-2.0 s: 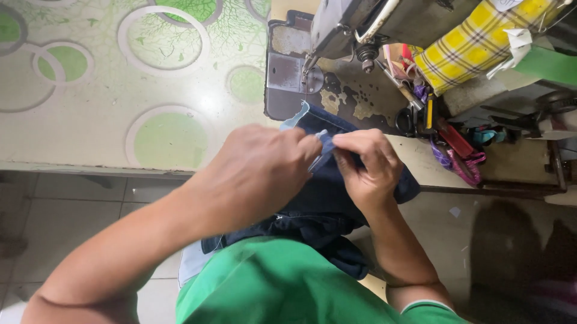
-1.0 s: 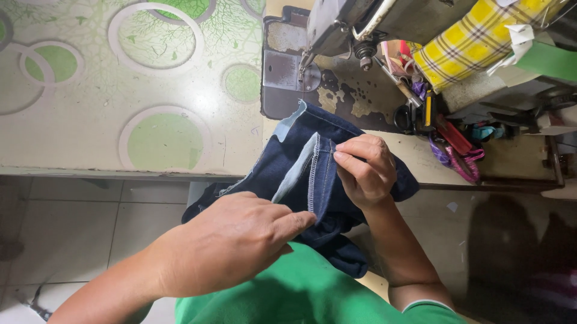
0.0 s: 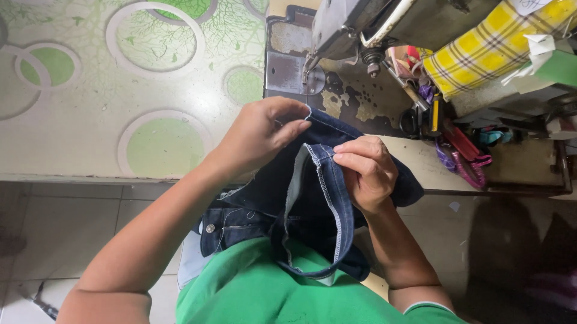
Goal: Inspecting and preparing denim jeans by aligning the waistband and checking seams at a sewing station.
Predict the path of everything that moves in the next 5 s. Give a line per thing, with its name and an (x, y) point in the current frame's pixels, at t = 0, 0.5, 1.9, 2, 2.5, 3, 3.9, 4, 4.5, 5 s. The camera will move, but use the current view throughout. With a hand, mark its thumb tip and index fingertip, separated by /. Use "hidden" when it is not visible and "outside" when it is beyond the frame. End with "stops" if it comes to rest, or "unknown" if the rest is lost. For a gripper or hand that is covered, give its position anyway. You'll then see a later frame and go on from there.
dark blue denim jeans: (269, 193) (266, 200) (292, 227) (292, 229) (301, 219) (308, 210) (308, 218) stops
denim hem band loop: (325, 212) (319, 211) (322, 223) (322, 223) (317, 208) (357, 177) (338, 204) (337, 203) (338, 204) (336, 198)
left hand: (308, 124)/(309, 111) (312, 131)/(315, 122) (323, 191)/(330, 177) (320, 193)/(328, 177) (312, 152)/(324, 147) (318, 162)/(315, 165) (322, 176)/(319, 168) (323, 178)/(316, 166) (327, 181)/(306, 164) (320, 174)/(313, 152)
right hand: (338, 152)/(330, 157) (336, 159)/(332, 161) (335, 174)/(339, 176) (335, 174)/(339, 177) (350, 214)/(354, 139) (429, 159)/(415, 121) (323, 168)/(307, 143) (321, 168)/(305, 147) (324, 179)/(324, 180) (322, 166)/(325, 167)

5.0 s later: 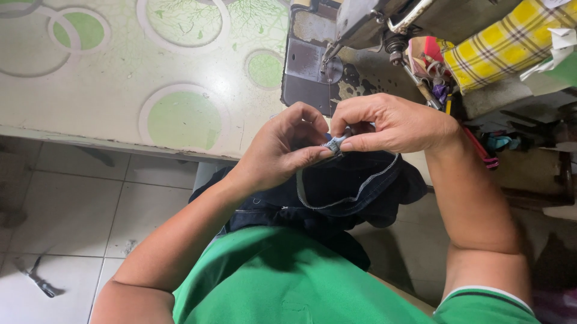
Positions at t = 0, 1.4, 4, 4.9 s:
dark blue denim jeans: (316, 196) (295, 204) (146, 75) (171, 60)
denim hem band loop: (347, 177) (362, 172) (383, 164) (383, 163)
left hand: (333, 154)/(327, 131) (245, 186)/(243, 176) outside (299, 147)/(304, 127)
right hand: (336, 146)/(339, 147) (367, 147)/(358, 140) (456, 195)/(456, 188) (450, 180)/(458, 177)

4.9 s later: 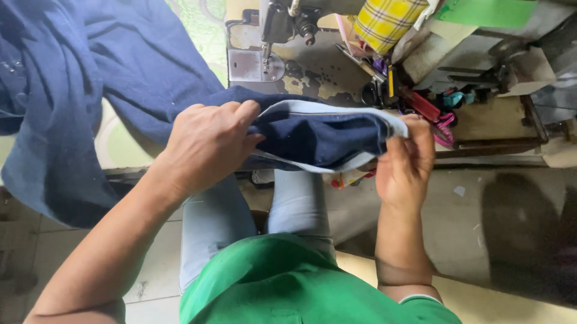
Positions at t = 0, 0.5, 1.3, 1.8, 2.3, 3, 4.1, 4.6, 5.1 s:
dark blue denim jeans: (108, 81) (126, 69) (173, 97) (168, 96) (179, 93) (162, 95) (164, 97) (189, 90) (206, 97)
denim hem band loop: (329, 135) (309, 144) (307, 161) (312, 182) (307, 188) (375, 192) (358, 198) (354, 191) (356, 171)
left hand: (253, 140)/(250, 119) (259, 126)/(258, 129) (250, 147)/(251, 118) (264, 154)/(267, 138) (272, 199)/(270, 155) (385, 145)/(390, 133) (332, 170)/(334, 159) (319, 150)/(323, 138) (347, 153)/(352, 141)
right hand: (393, 136)/(400, 131) (356, 154)/(359, 148) (362, 191)/(367, 189) (371, 181)/(376, 176) (372, 176)/(380, 165) (341, 176)/(345, 158) (338, 171)/(342, 166) (319, 211)/(336, 182) (342, 226)/(339, 195)

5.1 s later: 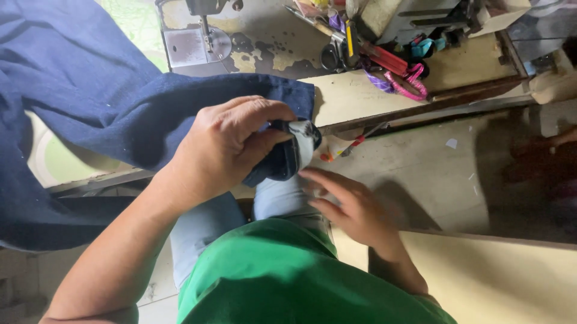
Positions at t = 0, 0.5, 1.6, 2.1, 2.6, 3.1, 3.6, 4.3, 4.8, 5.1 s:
dark blue denim jeans: (90, 95) (0, 86) outside outside outside (57, 82) outside outside outside outside
denim hem band loop: (299, 148) (247, 151) (209, 100) (226, 75) (242, 63) (273, 120) (192, 98) (184, 106) (176, 90) (181, 77)
left hand: (285, 130)/(289, 115) (215, 154)/(220, 125) (179, 66)/(178, 48) (257, 105)/(259, 89) (197, 170)/(182, 86) outside outside (104, 51)/(98, 45) (167, 85)/(157, 76) (166, 98)/(169, 90)
right hand: (312, 205)/(303, 173) (281, 140)/(294, 91) (275, 80)/(269, 77) (271, 108)/(276, 92) (301, 83)/(299, 74) (285, 71)/(307, 54) (182, 45)/(183, 37) (179, 76)/(180, 51) (175, 87)/(178, 77) (194, 82)/(189, 82)

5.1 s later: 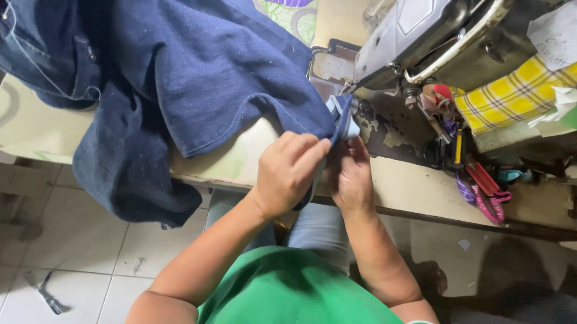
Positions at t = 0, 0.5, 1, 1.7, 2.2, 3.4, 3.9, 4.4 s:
dark blue denim jeans: (158, 86) (168, 85) (172, 84) (170, 84) (172, 85) (170, 62) (153, 49) (141, 44)
denim hem band loop: (335, 133) (337, 134) (342, 136) (342, 135) (325, 144) (322, 147) (318, 137) (321, 129)
left hand: (323, 149)/(328, 144) (318, 159)/(326, 156) (318, 157)/(325, 155) (320, 155)/(325, 153) (316, 144)/(315, 141) (327, 121)/(327, 114) (304, 113)/(314, 99) (312, 97)/(326, 78)
right hand: (334, 136)/(333, 136) (335, 132)/(325, 128) (341, 142)/(333, 137) (336, 144)/(334, 136) (331, 146)/(334, 140) (334, 124)/(333, 119) (327, 113)/(341, 88) (322, 107)/(330, 86)

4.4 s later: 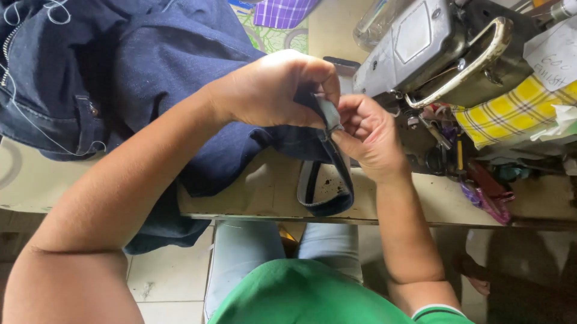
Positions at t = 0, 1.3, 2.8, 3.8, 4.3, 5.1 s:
dark blue denim jeans: (144, 95) (174, 118) (183, 115) (170, 117) (165, 116) (159, 117)
denim hem band loop: (329, 157) (353, 168) (375, 159) (332, 166) (326, 163) (323, 179)
left hand: (318, 128)/(331, 110) (335, 204)/(353, 187) (352, 200)/(371, 173) (328, 159)/(326, 137) (326, 143)/(322, 126) (328, 155)/(357, 105)
right hand: (328, 134)/(334, 113) (353, 171)/(349, 156) (362, 158)/(361, 144) (334, 140)/(340, 135) (329, 140)/(335, 134) (330, 153)/(338, 147)

